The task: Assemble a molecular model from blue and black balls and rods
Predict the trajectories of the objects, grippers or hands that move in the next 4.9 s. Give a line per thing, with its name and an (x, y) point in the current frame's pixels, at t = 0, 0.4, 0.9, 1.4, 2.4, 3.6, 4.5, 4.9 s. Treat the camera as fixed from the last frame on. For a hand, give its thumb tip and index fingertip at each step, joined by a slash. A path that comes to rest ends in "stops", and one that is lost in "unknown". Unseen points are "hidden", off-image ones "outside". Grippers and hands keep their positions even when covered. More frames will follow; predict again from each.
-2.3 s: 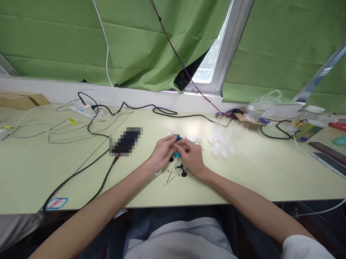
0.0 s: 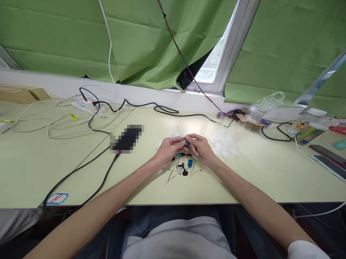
blue model piece with thin rods: (187, 143) (186, 143) (186, 146) (186, 145) (186, 145) (186, 145) (186, 144) (180, 138)
left hand: (189, 141)/(191, 142) (189, 142)/(192, 142) (189, 142)/(191, 143) (190, 143)/(191, 146) (189, 143)/(191, 145) (189, 143)/(192, 145) (189, 142)/(190, 143) (182, 137)/(183, 136)
right hand: (187, 137)/(186, 139) (186, 137)/(186, 140) (186, 138)/(186, 140) (186, 137)/(187, 141) (187, 138)/(188, 141) (186, 138)/(189, 141) (187, 135)/(188, 140) (192, 131)/(191, 136)

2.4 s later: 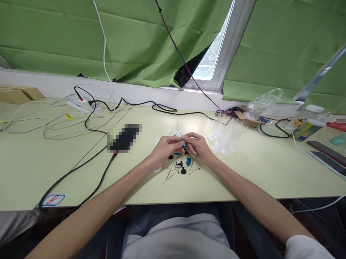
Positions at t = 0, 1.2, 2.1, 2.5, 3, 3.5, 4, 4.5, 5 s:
blue model piece with thin rods: (184, 144) (184, 144) (184, 142) (178, 136) (175, 134) (175, 133) (175, 133) (176, 134) (180, 139)
left hand: (187, 142)/(189, 144) (187, 142)/(190, 143) (186, 141)/(188, 142) (180, 135)/(181, 135) (178, 134)/(178, 134) (179, 134)/(178, 134) (179, 134)/(179, 134) (180, 134)/(179, 135) (184, 139)/(184, 139)
right hand: (185, 136)/(186, 139) (184, 136)/(187, 139) (185, 134)/(186, 139) (190, 129)/(189, 135) (186, 145)/(184, 146) (187, 149)/(185, 152) (189, 150)/(187, 152) (186, 151)/(185, 152) (186, 144)/(186, 146)

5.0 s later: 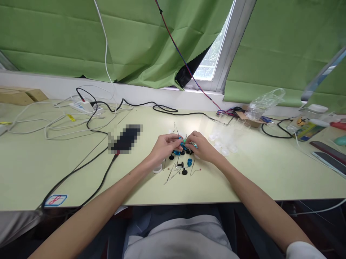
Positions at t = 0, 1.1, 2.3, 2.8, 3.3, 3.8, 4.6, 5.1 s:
blue model piece with thin rods: (181, 140) (185, 142) (186, 144) (186, 144) (187, 145) stops
left hand: (185, 139)/(185, 140) (189, 143)/(190, 143) (189, 142)/(188, 144) (189, 142)/(188, 144) (189, 142)/(189, 145) (190, 143)/(188, 145) (192, 147)/(192, 146) (193, 147)/(192, 147)
right hand: (187, 144)/(187, 146) (187, 135)/(192, 143) (187, 135)/(192, 144) (187, 138)/(191, 143) (188, 140)/(190, 142) (187, 138)/(190, 144) (186, 140)/(194, 148) (186, 141)/(195, 149)

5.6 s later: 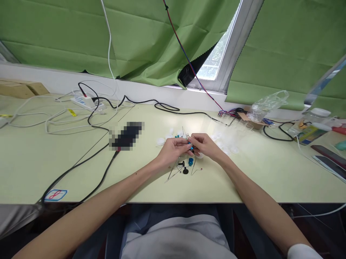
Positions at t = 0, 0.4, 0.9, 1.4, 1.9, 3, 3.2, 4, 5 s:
blue model piece with thin rods: (191, 147) (192, 146) (192, 147) (185, 138) stops
left hand: (195, 144)/(196, 146) (195, 145)/(195, 146) (195, 145)/(195, 145) (187, 137)/(187, 137) (186, 137)/(185, 137) stops
right hand: (187, 139)/(196, 147) (188, 138)/(195, 147) (188, 138)/(195, 147) (191, 139)/(196, 145) (188, 158)/(189, 158) (178, 176)/(175, 177) (179, 171)/(179, 176) (184, 156)/(184, 159) (185, 154)/(185, 156)

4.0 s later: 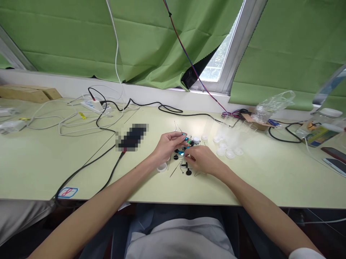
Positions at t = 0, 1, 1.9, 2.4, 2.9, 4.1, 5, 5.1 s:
right hand: (188, 157)/(187, 160) (189, 155)/(188, 157) (187, 156)/(187, 159) (188, 153)/(187, 154) (192, 146)/(192, 149) (199, 133)/(201, 135) (195, 135)/(196, 137) (194, 135)/(196, 139)

